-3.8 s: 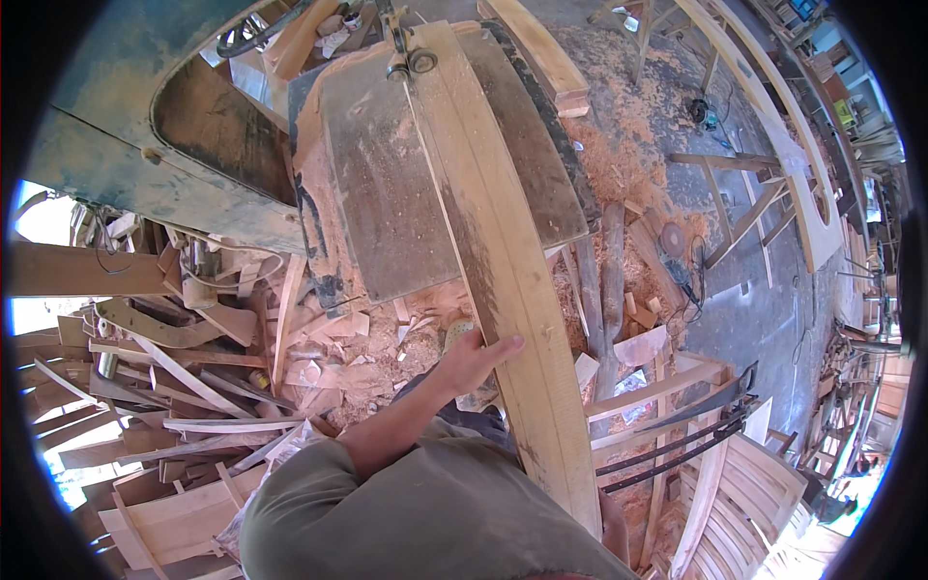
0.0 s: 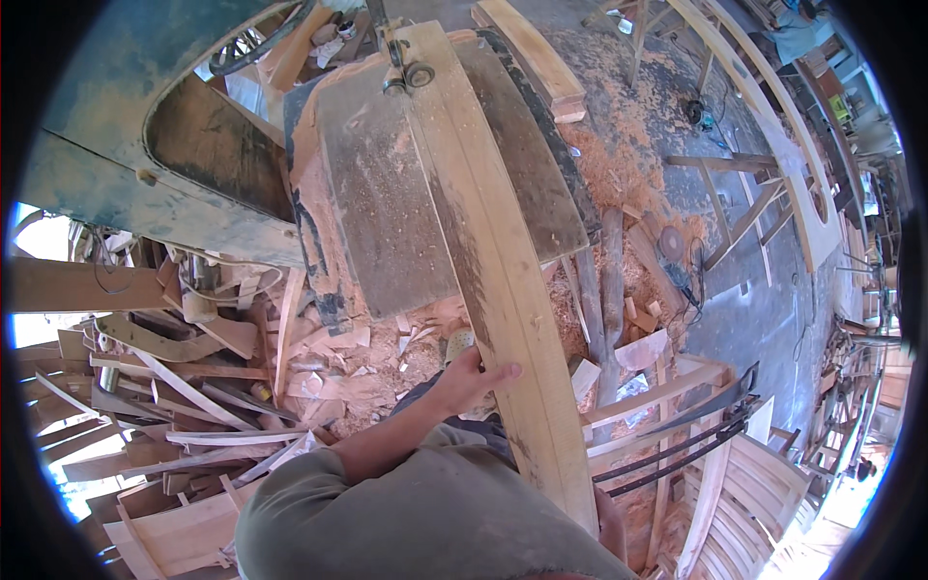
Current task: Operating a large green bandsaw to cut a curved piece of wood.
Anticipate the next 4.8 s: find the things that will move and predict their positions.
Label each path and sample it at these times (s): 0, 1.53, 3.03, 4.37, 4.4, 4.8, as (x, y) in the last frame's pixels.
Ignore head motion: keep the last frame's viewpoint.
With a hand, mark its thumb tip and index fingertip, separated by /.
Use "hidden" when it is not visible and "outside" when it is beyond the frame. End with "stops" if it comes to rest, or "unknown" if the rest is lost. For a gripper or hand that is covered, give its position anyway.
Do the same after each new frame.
long curved pale wooden plank: (505, 278) (500, 263) stops
left hand: (517, 368)/(514, 353) (515, 355)/(512, 345) (516, 343)/(513, 335) (506, 333)/(507, 328) stops

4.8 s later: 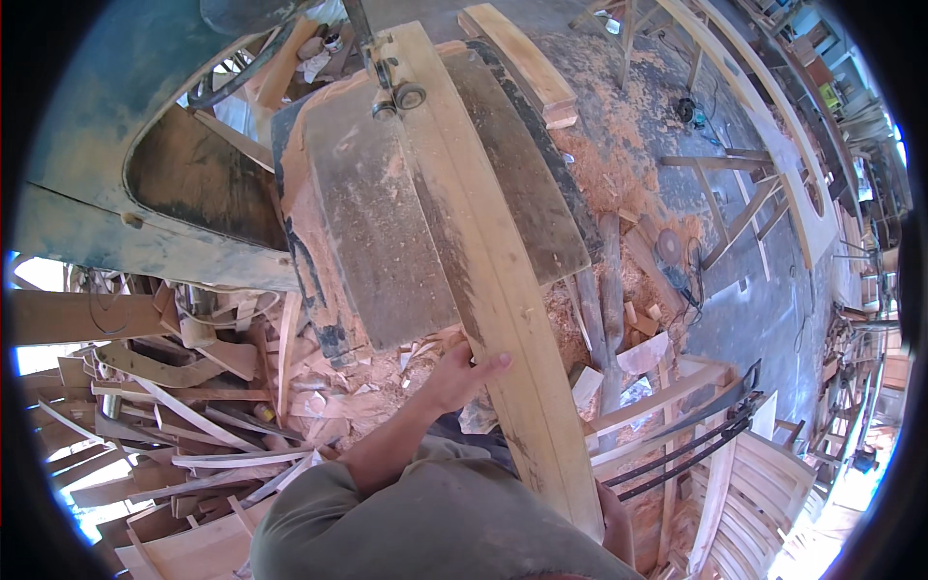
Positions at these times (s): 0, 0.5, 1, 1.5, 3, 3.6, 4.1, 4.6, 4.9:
long curved pale wooden plank: (496, 281) (497, 278) (501, 274) (506, 273) (500, 256) stops

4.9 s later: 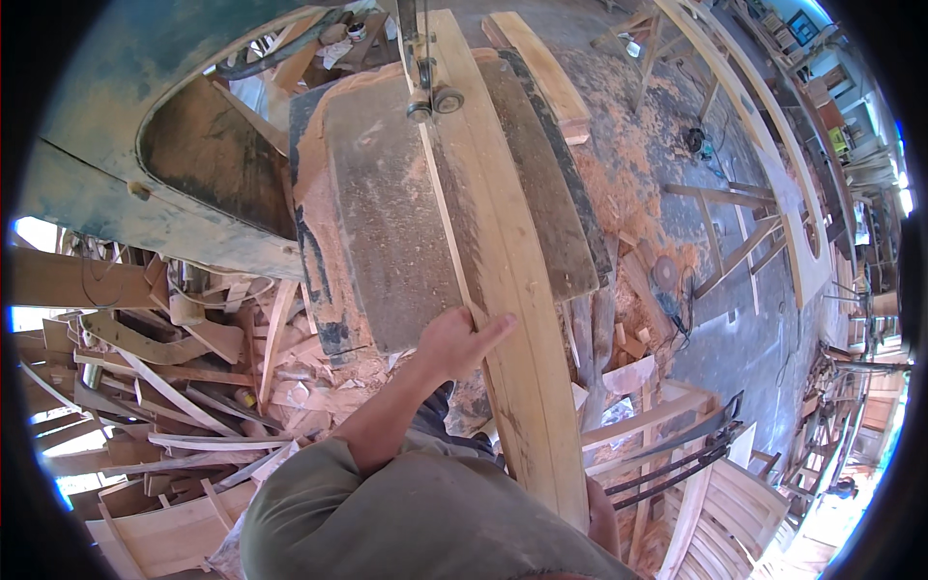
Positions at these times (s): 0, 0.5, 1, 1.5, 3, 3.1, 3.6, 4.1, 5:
long curved pale wooden plank: (509, 268) (507, 267) (506, 265) (501, 283) (509, 358) (515, 357) (507, 319) (507, 312) (506, 305)
left hand: (509, 321)/(495, 326) (506, 317)/(491, 322) (503, 309)/(493, 316) (485, 327)/(481, 297) (481, 306)/(455, 302) (485, 309)/(463, 306) (494, 328)/(473, 319) (499, 338)/(493, 334) (492, 331)/(485, 326)

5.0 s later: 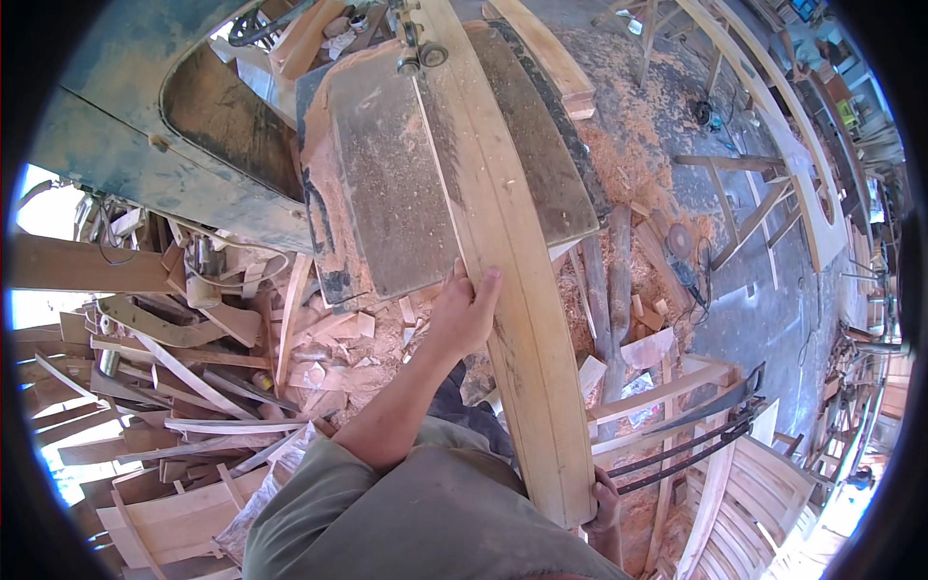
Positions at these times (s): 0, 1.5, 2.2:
left hand: (491, 272)/(488, 274) (488, 265)/(481, 262) (489, 299)/(499, 317)

